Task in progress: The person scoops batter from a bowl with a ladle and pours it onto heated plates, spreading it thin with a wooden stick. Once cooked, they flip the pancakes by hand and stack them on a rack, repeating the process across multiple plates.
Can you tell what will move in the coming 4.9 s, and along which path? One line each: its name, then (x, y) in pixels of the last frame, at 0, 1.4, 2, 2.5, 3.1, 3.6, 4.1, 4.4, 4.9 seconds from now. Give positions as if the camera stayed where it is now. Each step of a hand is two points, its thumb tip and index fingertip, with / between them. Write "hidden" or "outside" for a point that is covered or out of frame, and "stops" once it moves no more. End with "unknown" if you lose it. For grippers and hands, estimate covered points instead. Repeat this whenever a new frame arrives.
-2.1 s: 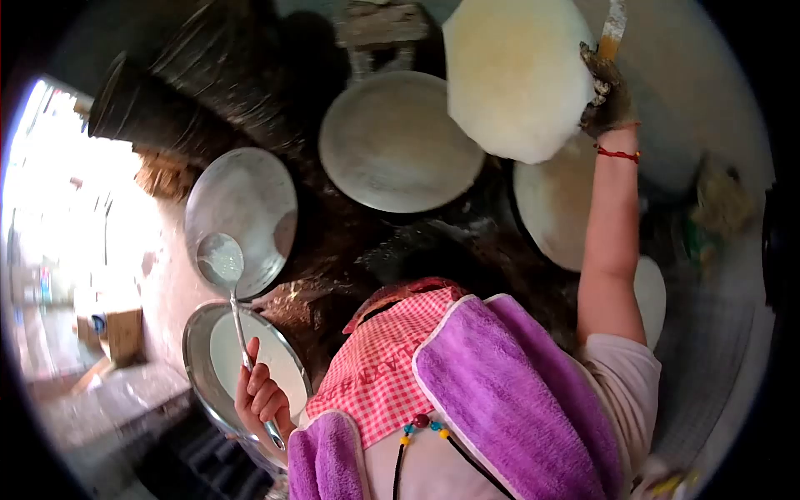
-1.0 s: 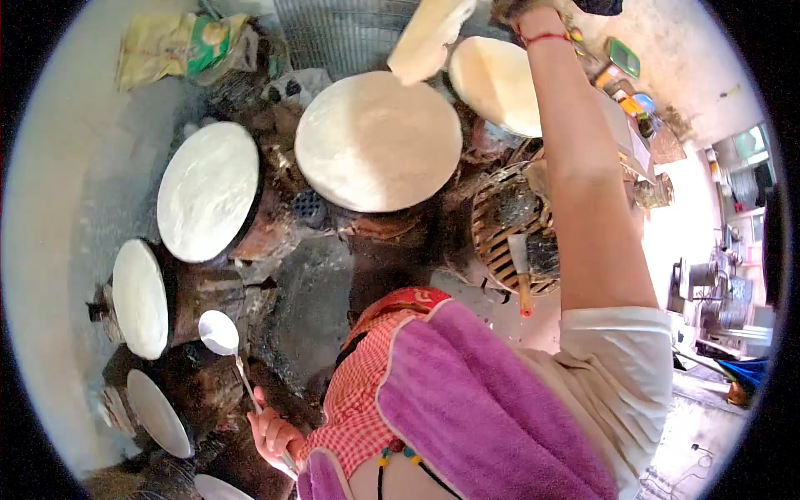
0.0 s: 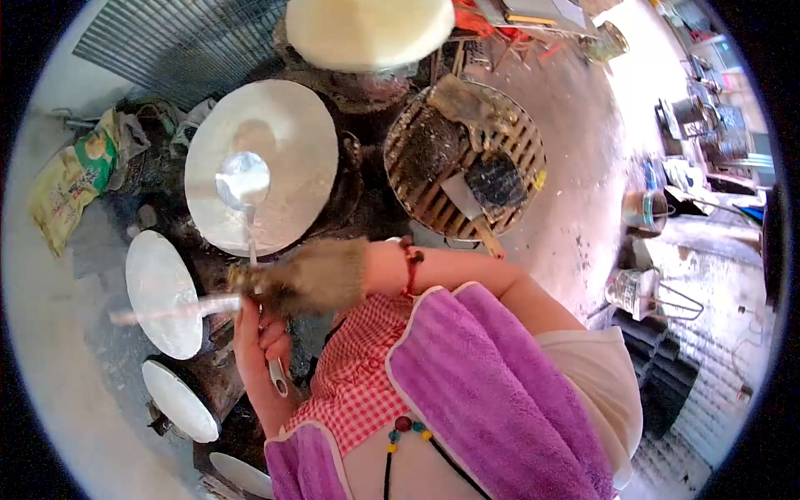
metal ladle: (250, 227) outside outside outside outside outside outside stops
flat wooden spreading stick: (188, 310) outside outside outside outside outside outside stops
brown wiping rag: (470, 107) (219, 463) (273, 490) (260, 486) (265, 492) outside outside outside outside
left hand: (239, 303)/(247, 278) outside outside outside outside outside outside stops
right hand: (292, 312)/(263, 282) (237, 468)/(231, 459) (273, 484)/(270, 482) (262, 481)/(260, 475) (266, 483)/(260, 484) (327, 495)/outside outside outside (317, 499)/outside

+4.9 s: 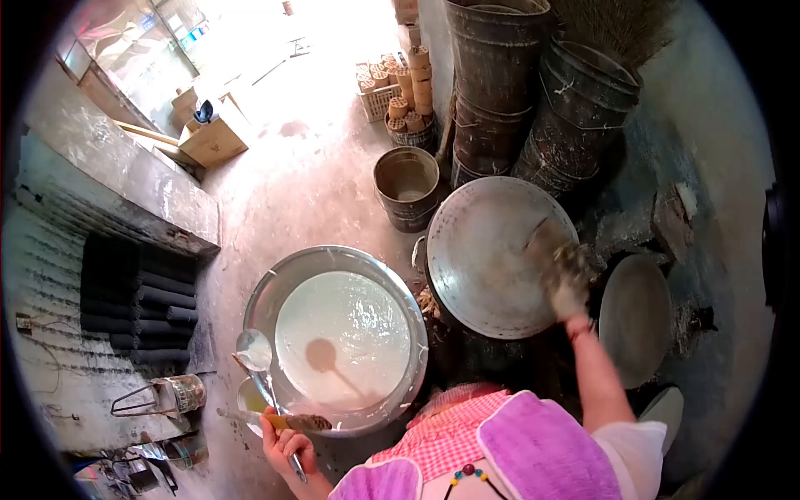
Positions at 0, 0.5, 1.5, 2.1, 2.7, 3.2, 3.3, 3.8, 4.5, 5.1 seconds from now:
metal ladle: (269, 385) (280, 382) (278, 375) (540, 491) outside (350, 441) (313, 422) (327, 355) (287, 434) (312, 442)
flat wooden spreading stick: (275, 420) (282, 420) (275, 412) (508, 499) outside (356, 444) (375, 423) (373, 387) (354, 407) (379, 405)
brown wiping rag: (551, 247) (503, 334) (543, 352) outside hidden hidden hidden hidden hidden hidden
left hand: (258, 424)/(267, 410) (270, 421)/(280, 411) (259, 411)/(276, 406) (515, 494)/(526, 499) outside (340, 463)/(347, 447) (306, 435)/(318, 428) (326, 375)/(324, 382) (298, 447)/(314, 451) (282, 457)/(311, 461)
right hand: (545, 275)/(556, 251) (497, 354)/(495, 328) (543, 355)/(547, 348) outside outside (389, 495)/(387, 471) (394, 470)/(395, 446) (379, 424)/(389, 407) (416, 445)/(403, 430) (447, 437)/(427, 418)

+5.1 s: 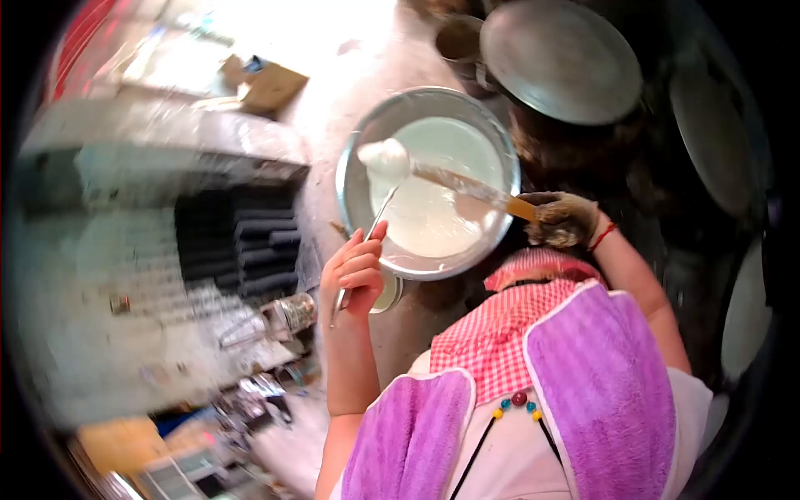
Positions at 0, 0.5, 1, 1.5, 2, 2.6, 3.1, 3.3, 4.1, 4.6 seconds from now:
metal ladle: (389, 199) (728, 82) (746, 184) (703, 80) (589, 11) (618, 24) (625, 23) (628, 28) (626, 23) (669, 93)
flat wooden spreading stick: (465, 186) (751, 224) (747, 215) (745, 149) (753, 156) (729, 119) (727, 128) (744, 143) (730, 117) (707, 121)
left hand: (358, 233)/(387, 220) (709, 101)/(720, 116) (746, 179)/(744, 184) (694, 90)/(699, 95) (594, 49)/(600, 51) (632, 73)/(632, 70) (641, 81)/(641, 74) (644, 81)/(642, 75) (641, 70)/(638, 66) (658, 129)/(659, 100)
right hand: (544, 216)/(520, 204) (729, 275)/(725, 264) (724, 269)/(727, 256) (734, 188)/(736, 184) (739, 181)/(740, 176) (729, 172)/(726, 166) (737, 194)/(733, 184) (744, 184)/(741, 173) (742, 172)/(739, 160) (729, 186)/(727, 171)

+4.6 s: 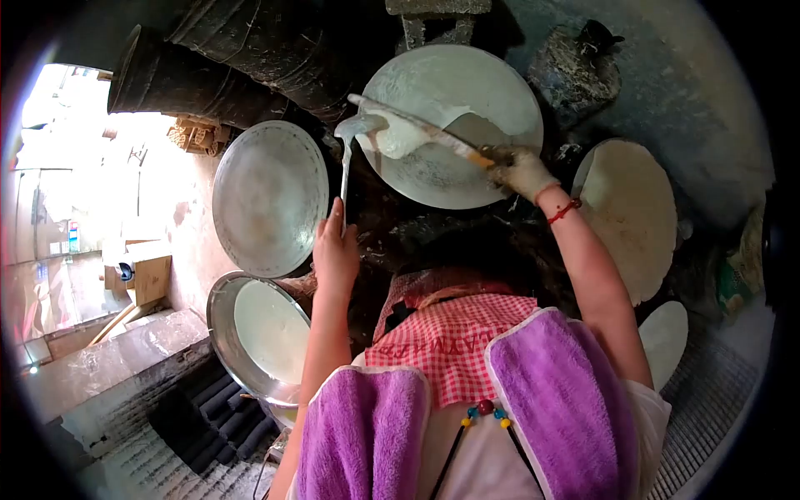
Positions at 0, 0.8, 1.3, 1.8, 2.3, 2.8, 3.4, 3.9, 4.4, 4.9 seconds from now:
metal ladle: (345, 172) (246, 246) (227, 284) (285, 248) (374, 210) (399, 186) (371, 225) (222, 198) (261, 189) (221, 194)
flat wooden spreading stick: (425, 129) (375, 159) (485, 187) (522, 170) (485, 160) (478, 185) (521, 184) (501, 159) (346, 204) (283, 176)
left hand: (349, 230)/(335, 200) (275, 297)/(286, 276) (252, 317)/(260, 301) (306, 299)/(321, 281) (384, 264)/(393, 250) (401, 227)/(411, 218) (343, 251)/(375, 242) (207, 226)/(230, 211) (254, 214)/(273, 206) (232, 196)/(238, 196)
right hand: (493, 172)/(487, 152) (382, 224)/(381, 224) (495, 250)/(487, 257) (524, 231)/(515, 240) (499, 231)/(501, 210) (510, 259)/(506, 240) (529, 246)/(514, 234) (481, 213)/(493, 198) (389, 282)/(390, 269) (304, 221)/(306, 200)

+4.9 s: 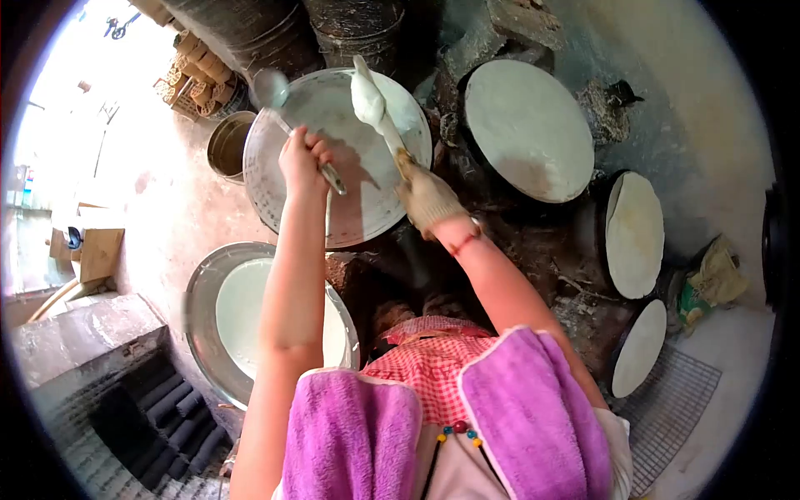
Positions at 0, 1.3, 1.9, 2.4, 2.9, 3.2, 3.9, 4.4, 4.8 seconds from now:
metal ladle: (286, 125) (244, 389) (267, 424) (261, 420) (254, 417) (231, 372) (290, 279) (333, 272) (248, 394)
flat wooden spreading stick: (386, 125) (353, 118) (313, 156) (345, 126) (329, 105) (336, 121) (347, 199) (446, 174) (329, 246)
left hand: (303, 131)/(308, 135) (264, 386)/(263, 375) (282, 419)/(278, 408) (278, 417)/(272, 405) (275, 417)/(270, 404) (257, 380)/(254, 365) (330, 324)/(302, 309) (353, 328)/(339, 303) (277, 409)/(276, 392)
right hand: (404, 181)/(402, 160) (387, 173)/(383, 153) (380, 181)/(366, 165) (392, 157)/(381, 142) (392, 117)/(376, 107) (414, 129)/(398, 122) (425, 198)/(408, 189) (441, 262)/(442, 249) (367, 289)/(362, 293)

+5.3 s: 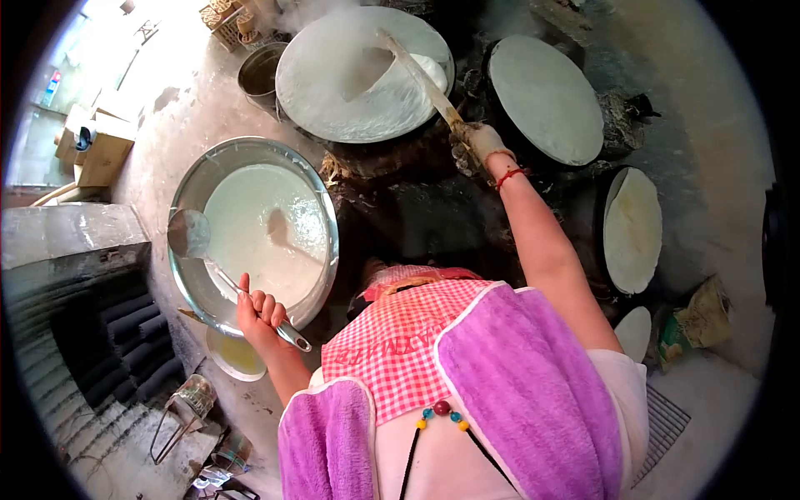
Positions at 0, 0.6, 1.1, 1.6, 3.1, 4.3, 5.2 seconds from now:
metal ladle: (220, 272) (239, 253) (207, 275) (213, 273) (304, 151) (612, 221) (608, 283)
flat wooden spreading stick: (426, 85) (423, 68) (433, 94) (401, 96) (389, 195) (657, 290) (624, 459)
thin round pancake with browned center: (632, 231) (632, 231) (632, 231) (632, 231) (632, 231) (601, 249) (616, 412)
left hand: (239, 293)/(245, 275) (258, 279)/(264, 260) (229, 293)/(233, 279) (236, 287)/(237, 274) (286, 191)/(313, 171) (604, 230)/(604, 234) (593, 282)/(592, 294)
right hand: (454, 130)/(451, 141) (467, 118)/(462, 115) (439, 143)/(441, 129) (427, 136)/(425, 125) (431, 247)/(434, 216) (634, 288)/(632, 288) (608, 446)/(604, 445)

